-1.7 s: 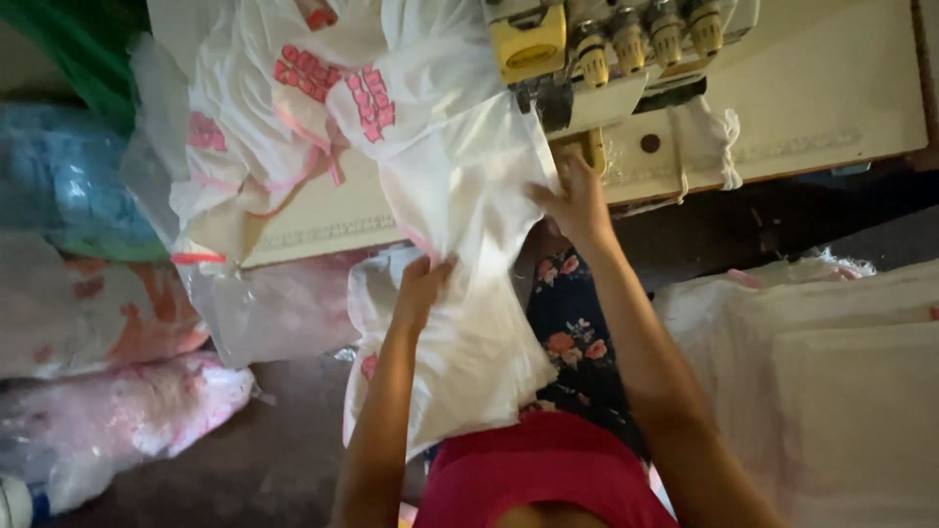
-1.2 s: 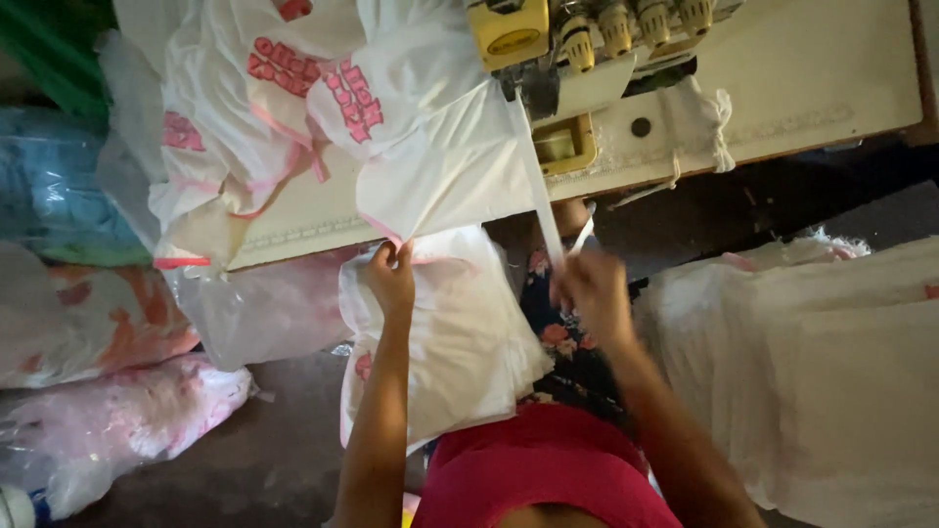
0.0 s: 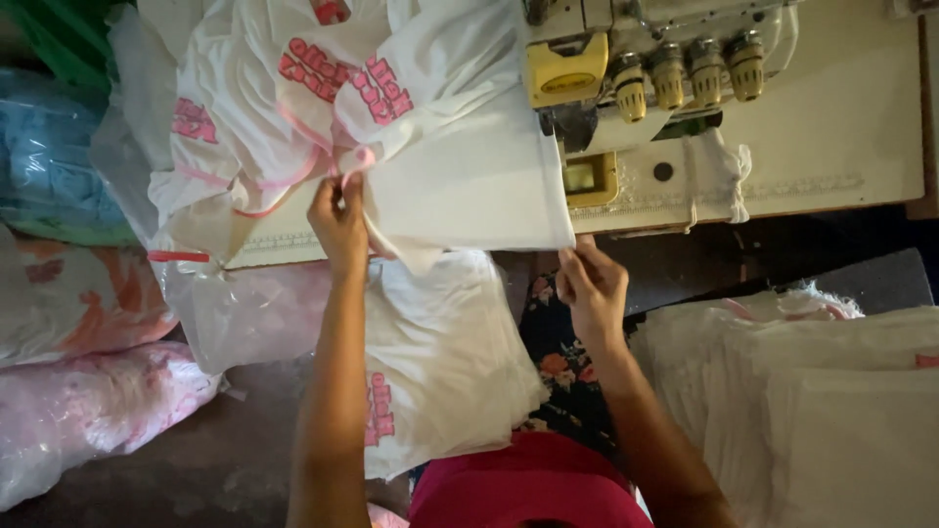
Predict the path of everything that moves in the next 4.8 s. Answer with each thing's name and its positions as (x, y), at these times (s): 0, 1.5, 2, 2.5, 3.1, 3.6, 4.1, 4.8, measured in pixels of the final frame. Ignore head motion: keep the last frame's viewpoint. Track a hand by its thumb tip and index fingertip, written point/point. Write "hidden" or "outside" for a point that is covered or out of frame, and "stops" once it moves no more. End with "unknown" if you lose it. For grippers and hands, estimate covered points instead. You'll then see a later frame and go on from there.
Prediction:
white garment with pink print: (448, 154) (381, 101) stops
white garment with pink print: (440, 359) (432, 364) (449, 363) (399, 303) (458, 298) (498, 272) (493, 258) (469, 210)
white elastic strip: (559, 194) (574, 198) (574, 198) (574, 198) (582, 172) (561, 263) (566, 263) (564, 210)
left hand: (353, 176)/(354, 185) (389, 321)/(356, 292) (482, 257)/(486, 259) (365, 121)/(367, 119) (540, 182)/(540, 166) (499, 203)/(492, 190) (400, 319)/(391, 328) (322, 193)/(317, 209)
right hand: (565, 250)/(555, 253) (503, 380)/(524, 321) (484, 405)/(477, 392) (499, 397)/(509, 390) (592, 182)/(580, 231) (567, 362)/(552, 376) (564, 378)/(560, 391) (568, 274)/(557, 258)

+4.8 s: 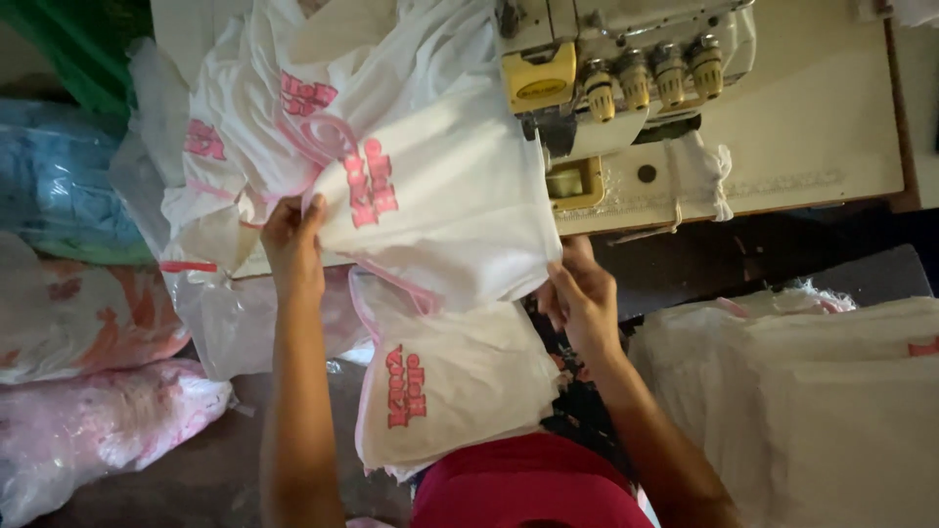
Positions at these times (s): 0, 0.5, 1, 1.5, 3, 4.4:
white garment with pink print: (448, 198) (445, 182) (463, 189) (457, 177) (434, 103) (331, 87)
white garment with pink print: (455, 381) (455, 381) (455, 381) (455, 381) (455, 381) (444, 283)
white elastic strip: (547, 205) (549, 203) (552, 186) (546, 201) (547, 217) (550, 204)
left hand: (319, 197)/(315, 212) (407, 285)/(402, 280) (419, 275)/(406, 279) (418, 266)/(405, 268) (380, 112)/(328, 97) (487, 140)/(489, 133)
right hand: (553, 266)/(542, 252) (547, 250)/(549, 245) (553, 199)/(552, 208) (548, 273)/(559, 249) (559, 290)/(564, 310) (548, 354)/(540, 341)

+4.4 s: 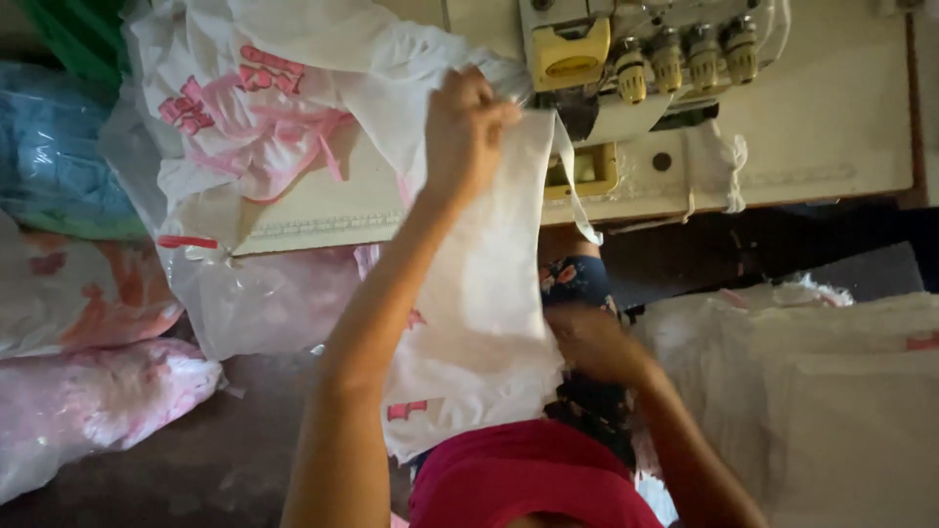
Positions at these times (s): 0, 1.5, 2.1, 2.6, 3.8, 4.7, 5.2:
white garment with pink print: (477, 257) (490, 246) (481, 178) (470, 153) (479, 167) (483, 184) (464, 113)
white elastic strip: (572, 183) (568, 244) (568, 189) (574, 190) (568, 208) (569, 218) (563, 154)
left hand: (510, 115)/(514, 107) (382, 299)/(367, 312) (330, 172)/(315, 183) (366, 252)/(374, 252) (424, 247)/(410, 257) (376, 241)/(374, 258) (337, 128)/(336, 145)
right hand: (559, 337)/(551, 325) (573, 361)/(565, 364) (566, 241)/(561, 222) (568, 237)/(570, 224) (580, 281)/(568, 308) (576, 301)/(566, 295) (562, 184)/(558, 180)

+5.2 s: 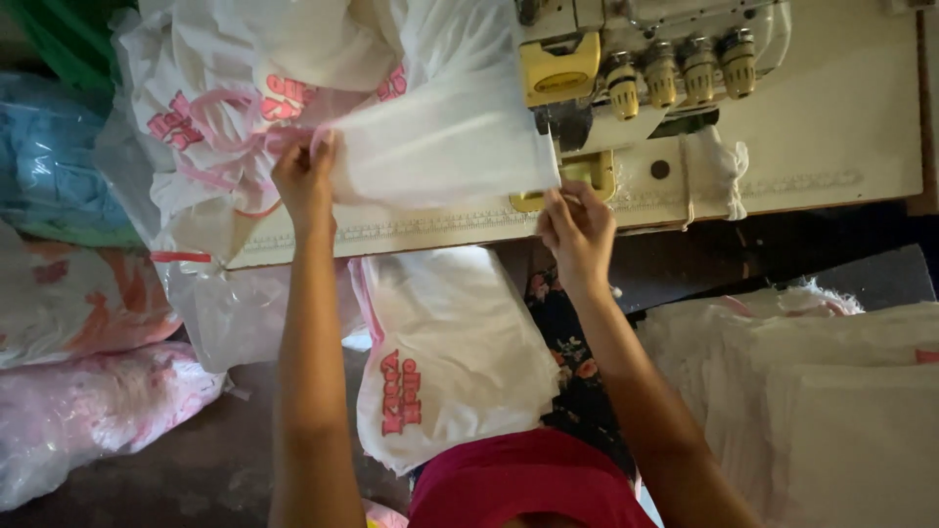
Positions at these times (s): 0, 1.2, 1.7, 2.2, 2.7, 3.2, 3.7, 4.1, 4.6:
white garment with pink print: (440, 132) (385, 166) (385, 166) (385, 166) (385, 166) (385, 166) (385, 166) (385, 166) hidden
white garment with pink print: (455, 352) (461, 355) (465, 281) (474, 284) (494, 276) (492, 226) (488, 256) (469, 222) (473, 191)
white elastic strip: (553, 161) (565, 186) (565, 186) (581, 176) (553, 222) (550, 218) (565, 251) (558, 219) (555, 191)
left hand: (324, 136)/(325, 152) (494, 268)/(493, 266) (503, 141)/(497, 134) (538, 186)/(543, 172) (537, 168)/(540, 141) (437, 276)/(419, 275) (395, 291)/(386, 284) (334, 215)/(321, 221) (333, 180)/(299, 132)
right hand: (553, 192)/(548, 188) (551, 327)/(558, 302) (519, 366)/(540, 371) (606, 169)/(589, 181) (557, 299)/(541, 298) (536, 322)/(538, 314) (568, 368)/(556, 375) (564, 305)/(553, 291) (559, 254)/(553, 237)

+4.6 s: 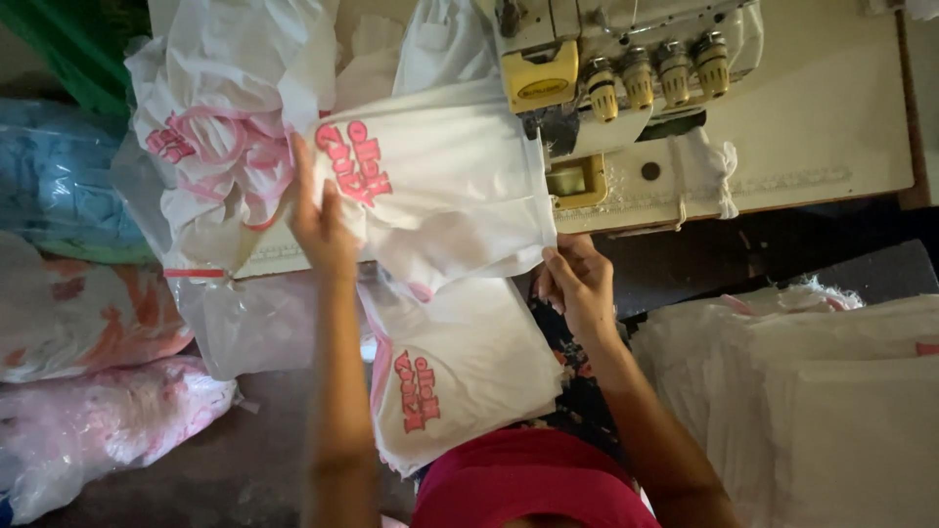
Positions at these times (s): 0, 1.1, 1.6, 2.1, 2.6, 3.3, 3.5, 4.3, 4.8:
white garment with pink print: (440, 176) (434, 154) (447, 166) (441, 154) (442, 159) (453, 198) (444, 183) (432, 96) (369, 160)
white garment with pink print: (462, 367) (462, 367) (462, 367) (462, 367) (462, 367) (462, 367) (462, 367) (462, 367) (463, 347)
white elastic strip: (544, 191) (545, 176) (564, 191) (564, 208) (549, 232) (554, 230) (549, 212) (562, 215) (555, 204)
left hand: (330, 186)/(296, 141) (312, 169)/(260, 168) (452, 258)/(441, 264) (422, 265)/(409, 269) (419, 265)/(407, 276) (381, 272)/(373, 287) (357, 227)/(351, 246) (391, 97)/(380, 96) (473, 272)/(473, 269)
right hand: (550, 251)/(544, 235) (548, 214)/(545, 205) (568, 258)/(581, 247) (549, 190)/(553, 175) (552, 319)/(551, 320) (566, 309)/(554, 314) (555, 272)/(546, 276) (589, 308)/(587, 318) (612, 344)/(625, 316)

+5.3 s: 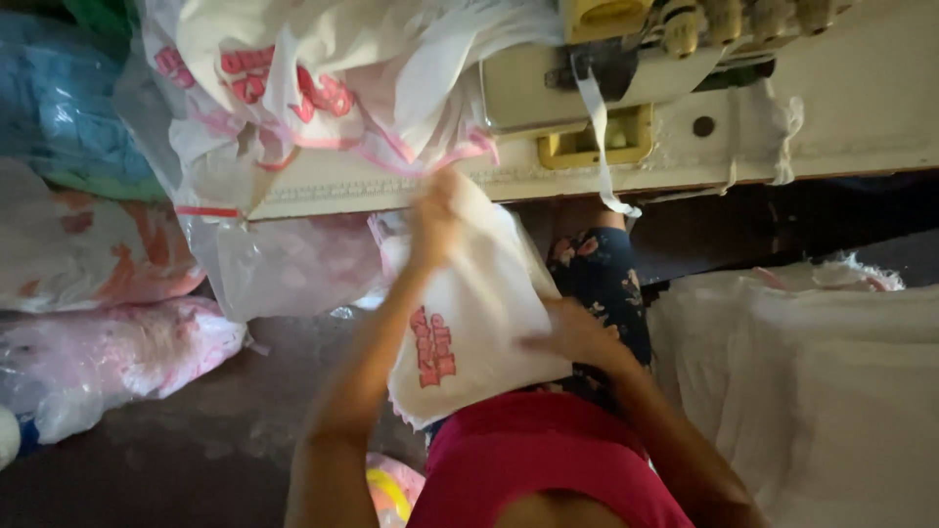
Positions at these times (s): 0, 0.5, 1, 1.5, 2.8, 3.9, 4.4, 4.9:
white garment with pink print: (472, 301) (517, 222) (509, 236) (513, 195) (493, 100) (485, 120) (465, 50) (398, 32)
white elastic strip: (600, 147) (600, 147) (584, 172) (577, 185) (591, 146) (592, 168) (587, 107) (616, 182)
left hand: (447, 195)/(451, 189) (545, 78)/(553, 62) (570, 118)/(576, 83) (458, 236)/(434, 237) (289, 96)/(287, 94) (374, 196)/(372, 214) (321, 60)/(316, 81) (305, 35)/(242, 14)
right hand: (521, 339)/(533, 304) (604, 204)/(613, 178) (584, 249)/(569, 249) (558, 295)/(561, 284) (592, 208)/(578, 213) (593, 251)/(582, 243) (587, 139)/(579, 138) (651, 304)/(651, 303)

